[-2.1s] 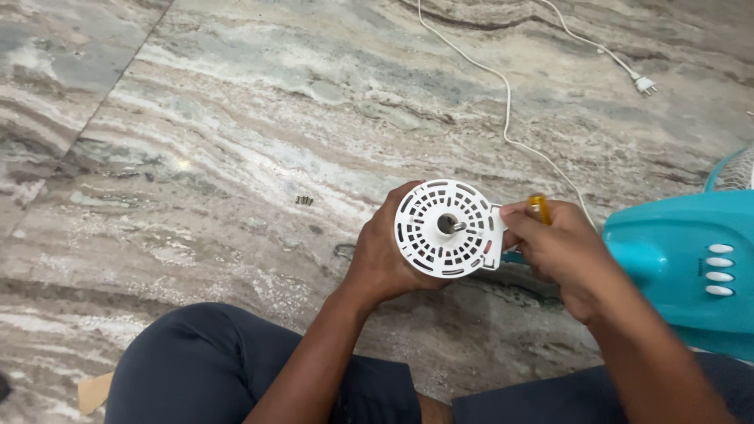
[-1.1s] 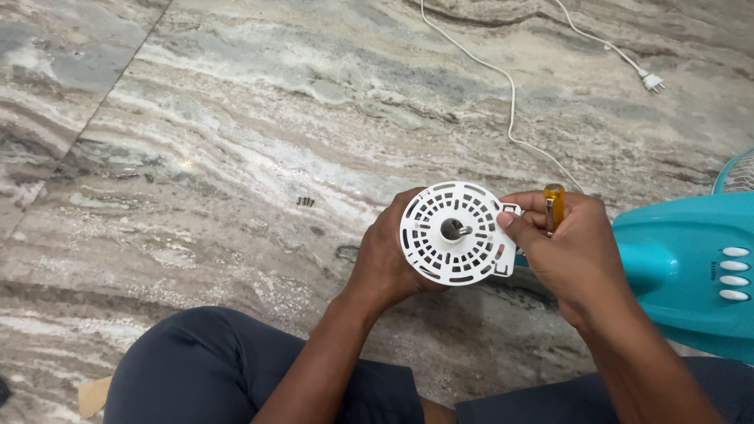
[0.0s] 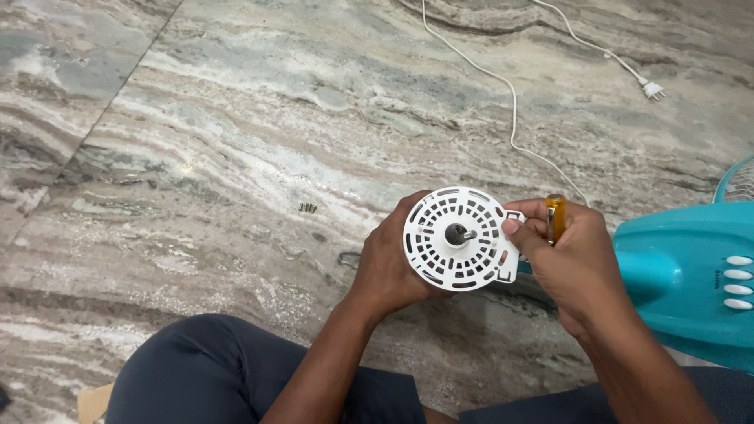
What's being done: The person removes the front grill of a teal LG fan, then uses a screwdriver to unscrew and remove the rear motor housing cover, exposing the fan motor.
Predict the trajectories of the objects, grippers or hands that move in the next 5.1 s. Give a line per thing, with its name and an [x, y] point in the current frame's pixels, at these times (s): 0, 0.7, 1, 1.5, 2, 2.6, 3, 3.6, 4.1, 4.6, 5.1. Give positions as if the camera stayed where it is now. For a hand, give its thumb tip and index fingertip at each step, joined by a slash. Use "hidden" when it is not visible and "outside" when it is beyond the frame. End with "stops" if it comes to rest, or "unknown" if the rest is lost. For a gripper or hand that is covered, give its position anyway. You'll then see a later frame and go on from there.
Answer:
white round slotted motor cover: [458, 238] [461, 235] [462, 235] [456, 240] [457, 238] [459, 233] [459, 234] [462, 217] [460, 225] [463, 231] [461, 210]
yellow-handled screwdriver: [555, 220] [556, 219] [558, 220] [543, 220] [535, 225] [530, 230] [542, 230] [532, 221] [531, 221] [539, 236] [535, 226]
left hand: [464, 285]/[430, 194] [437, 259]/[415, 214] [405, 213]/[410, 228] [405, 207]/[424, 233] [407, 207]/[415, 240] [412, 211]/[415, 239] [408, 214]/[415, 242] [406, 223]/[409, 207] [469, 280]/[424, 185] [466, 269]/[422, 190] [467, 280]/[423, 203]
right hand: [505, 226]/[500, 214] [507, 224]/[504, 214] [508, 225]/[506, 215] [496, 223]/[494, 215] [501, 226]/[499, 221] [484, 229]/[490, 224] [485, 232]/[497, 223] [499, 213]/[492, 210] [492, 216]/[491, 219] [500, 227]/[495, 225] [498, 236]/[491, 216]

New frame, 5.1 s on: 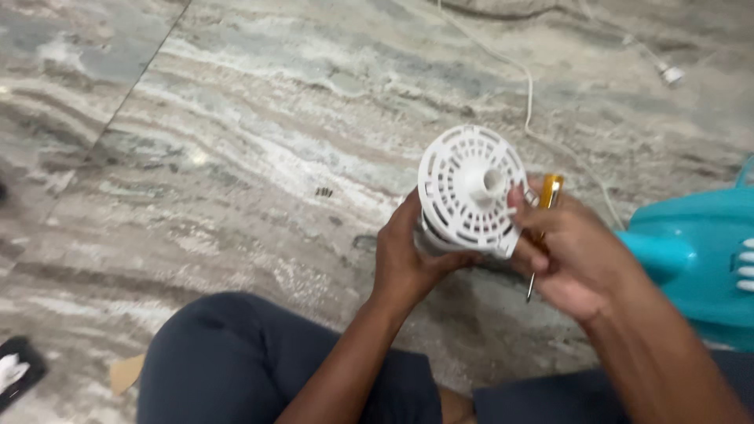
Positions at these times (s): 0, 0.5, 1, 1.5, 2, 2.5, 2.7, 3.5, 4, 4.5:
white round slotted motor cover: [474, 188] [477, 199] [481, 197] [469, 198] [397, 113] [363, 105] [358, 109] [354, 101] [351, 95] [351, 95]
yellow-handled screwdriver: [548, 203] [560, 200] [565, 198] [560, 201] [593, 181] [589, 173] [590, 174] [552, 169] [590, 176] [524, 213]
teal fan with white motor housing: [646, 252] [652, 252] [662, 248] [662, 248] [662, 248] [662, 248] [662, 248] [662, 248] [662, 248] [642, 248]
left hand: [479, 257]/[435, 182] [479, 259]/[424, 166] [413, 179]/[426, 174] [419, 190]/[416, 169] [356, 134]/[348, 122] [339, 111]/[329, 108] [337, 112]/[325, 109] [343, 114]/[323, 95] [435, 251]/[425, 136] [443, 242]/[439, 151]
right hand: [510, 213]/[503, 194] [520, 198]/[507, 196] [524, 189]/[506, 191] [519, 189]/[498, 192] [539, 181]/[534, 176] [538, 174]/[535, 168] [536, 176]/[532, 170] [531, 181]/[527, 166] [542, 198]/[557, 176] [510, 248]/[518, 210]

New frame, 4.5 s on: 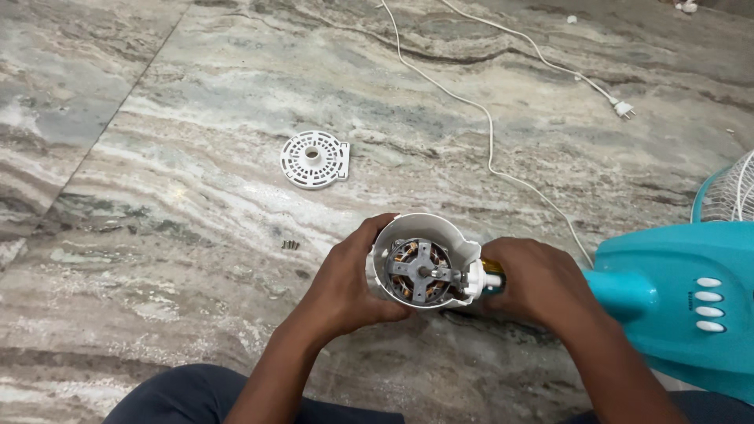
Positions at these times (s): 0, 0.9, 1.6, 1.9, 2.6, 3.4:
yellow-handled screwdriver: [491, 267] [527, 262] [533, 263] [532, 264] [528, 262] [521, 261]
teal fan with white motor housing: [610, 293] [642, 282] [646, 280] [648, 285] [639, 285] [624, 263]
left hand: [410, 313]/[398, 218] [398, 321]/[395, 231] [402, 333]/[398, 232] [404, 329]/[400, 232] [368, 263]/[378, 235] [364, 262]/[373, 240]
right hand: [481, 305]/[485, 264] [506, 295]/[514, 268] [505, 298]/[505, 271] [505, 301]/[505, 274] [503, 297]/[500, 272] [503, 295]/[508, 268]

